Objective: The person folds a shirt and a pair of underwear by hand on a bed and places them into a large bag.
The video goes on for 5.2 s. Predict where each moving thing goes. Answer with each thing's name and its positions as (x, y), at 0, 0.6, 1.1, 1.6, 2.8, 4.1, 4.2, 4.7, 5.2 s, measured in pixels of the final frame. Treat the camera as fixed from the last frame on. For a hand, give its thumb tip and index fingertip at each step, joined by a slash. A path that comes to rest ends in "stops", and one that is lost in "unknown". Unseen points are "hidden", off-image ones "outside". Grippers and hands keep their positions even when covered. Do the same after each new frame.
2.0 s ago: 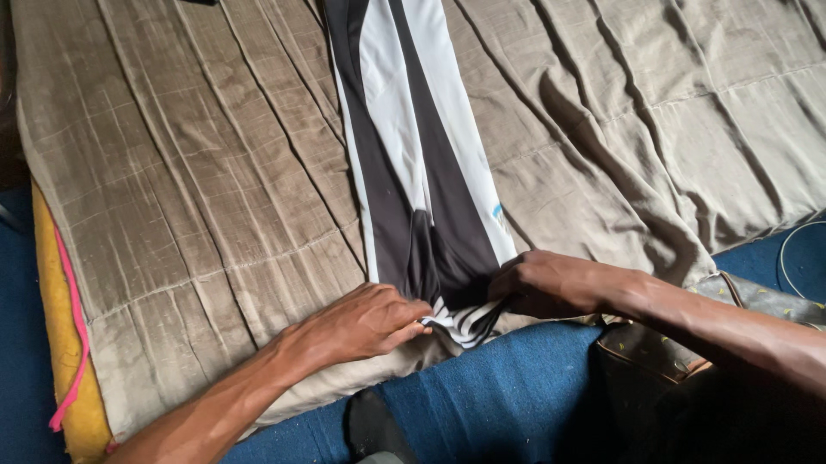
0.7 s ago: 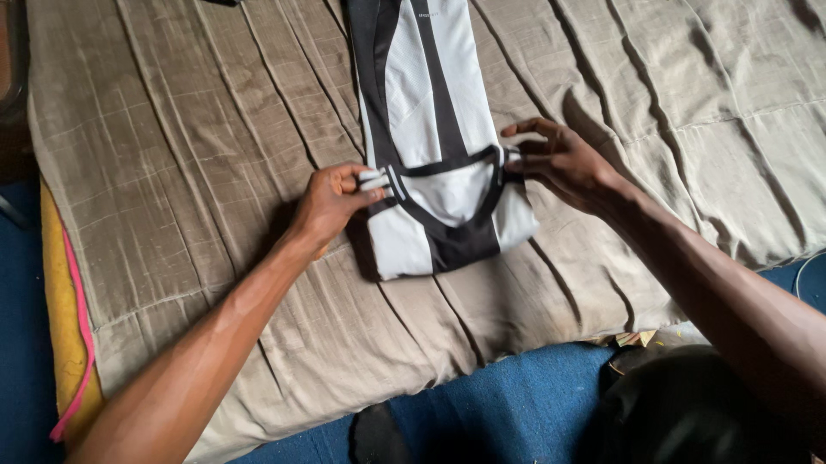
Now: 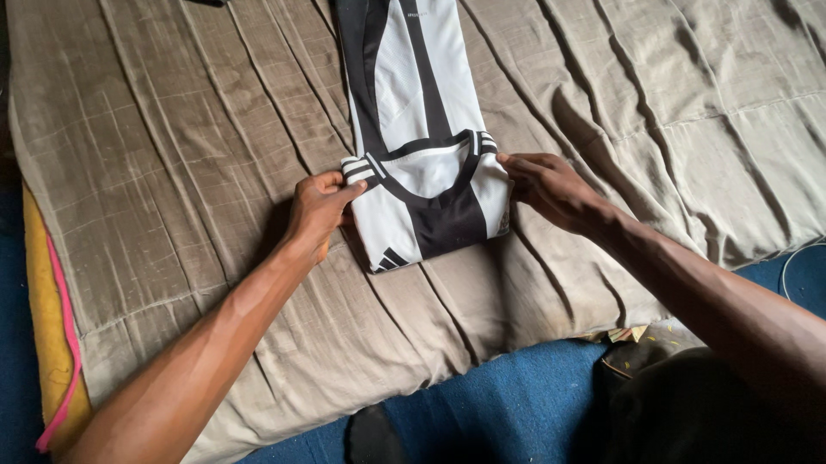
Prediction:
black and white striped shirt: (419, 152) (421, 139) (418, 137) (423, 145) (423, 133) (417, 129) (417, 129) (417, 129) (428, 188)
left hand: (364, 185)/(362, 185) (366, 149)/(369, 136) (368, 204)/(366, 209) (384, 235)/(380, 225) (359, 159)/(358, 150) (422, 170)/(412, 124) (425, 175)/(418, 132) (394, 253)/(393, 190) (390, 302)/(398, 282)
right hand: (513, 159)/(496, 166) (493, 153)/(482, 138) (512, 178)/(506, 180) (510, 210)/(495, 199) (489, 126)/(492, 123) (438, 172)/(433, 120) (438, 178)/(428, 133) (483, 229)/(459, 188) (520, 264)/(479, 256)

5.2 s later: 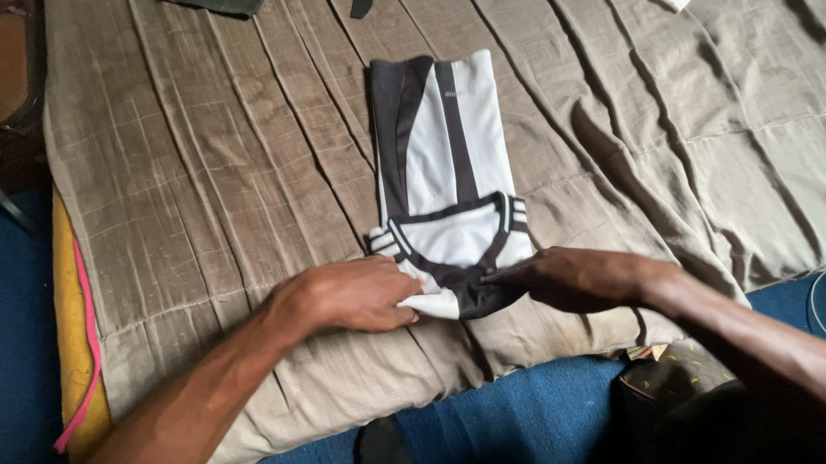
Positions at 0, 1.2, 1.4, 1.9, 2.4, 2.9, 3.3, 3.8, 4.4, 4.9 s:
black and white striped shirt: (445, 200) (448, 185) (449, 181) (444, 174) (444, 174) (444, 174) (444, 198) (451, 225) (454, 208) (452, 210)
left hand: (405, 315)/(412, 294) (395, 212)/(387, 216) (397, 215)/(387, 215) (444, 240)/(432, 190) (449, 264)/(425, 195) (395, 259)/(409, 220) (391, 262)/(407, 238) (396, 223)/(390, 223) (385, 198)/(381, 203) (375, 205)/(376, 206)
right hand: (538, 278)/(495, 270) (514, 197)/(507, 186) (518, 199)/(515, 186) (441, 233)/(443, 180) (488, 217)/(498, 162) (504, 238)/(475, 203) (533, 236)/(499, 205) (524, 219)/(524, 197) (527, 179)/(510, 187) (527, 185)/(525, 186)

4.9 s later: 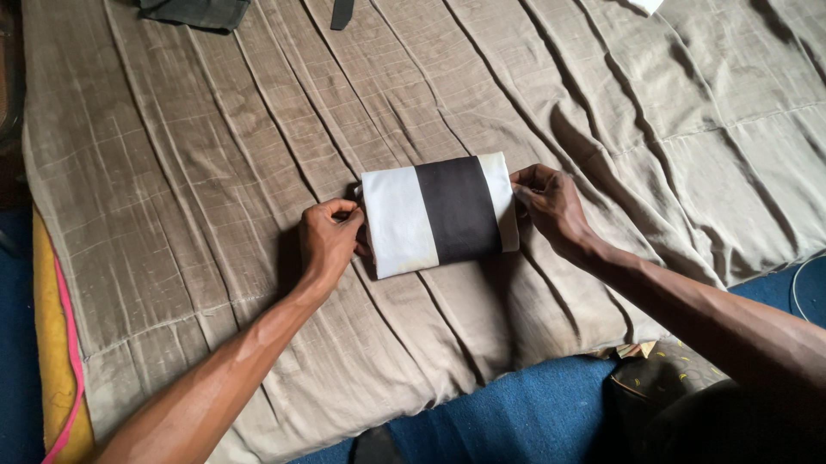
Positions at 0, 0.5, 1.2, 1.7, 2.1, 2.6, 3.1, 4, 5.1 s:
black and white striped shirt: (439, 214) (439, 211) (440, 210) (438, 211) (438, 211) (438, 211) (440, 220) (449, 196) hidden
left hand: (363, 211)/(363, 212) (376, 204)/(374, 211) (371, 201)/(360, 202) (431, 222)/(411, 172) (426, 204)/(397, 164) (432, 179)/(416, 160) (438, 182)/(409, 192) (410, 185)/(418, 198) unknown
right hand: (513, 187)/(511, 188) (506, 175)/(506, 200) (507, 176)/(504, 177) (441, 210)/(446, 153) (461, 191)/(477, 134) (456, 198)/(460, 148) (515, 160)/(516, 140) (469, 204)/(463, 209) unknown

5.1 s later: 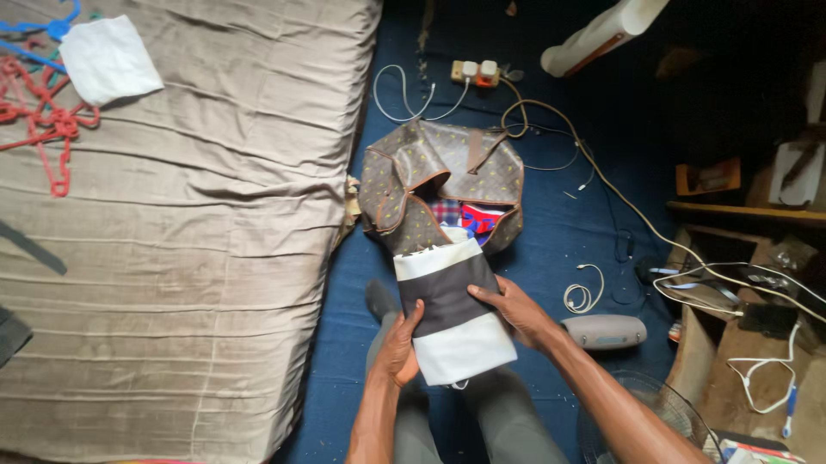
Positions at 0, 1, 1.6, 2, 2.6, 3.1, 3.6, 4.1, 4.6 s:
black and white striped shirt: (452, 311) (472, 208) (469, 198) (476, 203) hidden hidden hidden hidden hidden
brown patterned duffel bag: (441, 184) (441, 184) (447, 194) (447, 191) (455, 195) (450, 193) (443, 188) (416, 234) (416, 234)
left hand: (417, 301)/(433, 288) (463, 199)/(464, 201) (468, 184)/(467, 187) (459, 192)/(451, 191) (449, 177)/(453, 173) (445, 185)/(444, 181) (448, 183)/(443, 180) (429, 273)/(433, 250) outside
right hand: (470, 290)/(461, 285) (495, 184)/(480, 166) (512, 174)/(508, 172) (512, 171)/(508, 167) (488, 161)/(487, 155) (492, 169)/(489, 163) (479, 187)/(476, 178) (523, 246)/(511, 237) outside

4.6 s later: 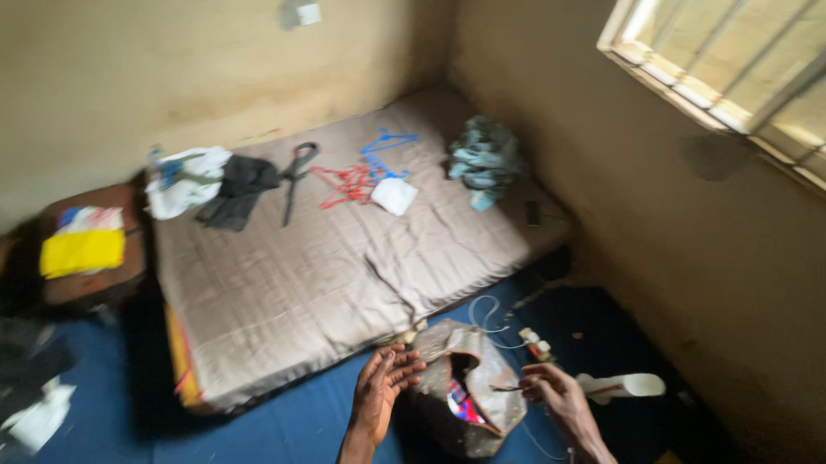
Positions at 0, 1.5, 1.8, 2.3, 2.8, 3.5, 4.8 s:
left hand: (388, 356)/(401, 350) outside outside outside outside outside outside
right hand: (534, 383)/(521, 375) outside outside outside outside outside outside

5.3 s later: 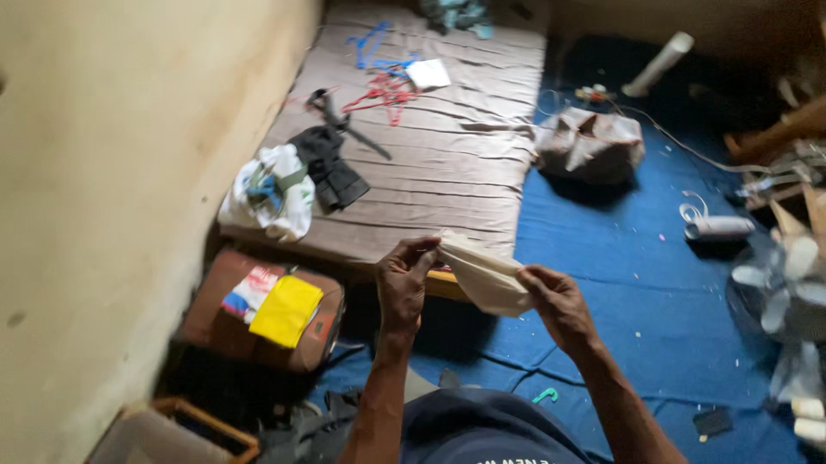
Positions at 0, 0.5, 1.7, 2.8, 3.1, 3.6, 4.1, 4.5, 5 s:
white underwear: (485, 276) (594, 273) (726, 190) (657, 51) (620, 37) (558, 30) (511, 48) (524, 55) (482, 32)
left hand: (438, 251)/(441, 240) (567, 246)/(565, 236) (770, 156)/(764, 154) (643, 17)/(631, 24) (648, 9)/(630, 8) (540, 8)/outside (507, 37)/(499, 36) (533, 31)/(526, 22) (487, 33)/(486, 35)
right hand: (520, 276)/(506, 278) (678, 278)/(668, 268) (824, 159)/(813, 159) outside outside outside outside outside outside

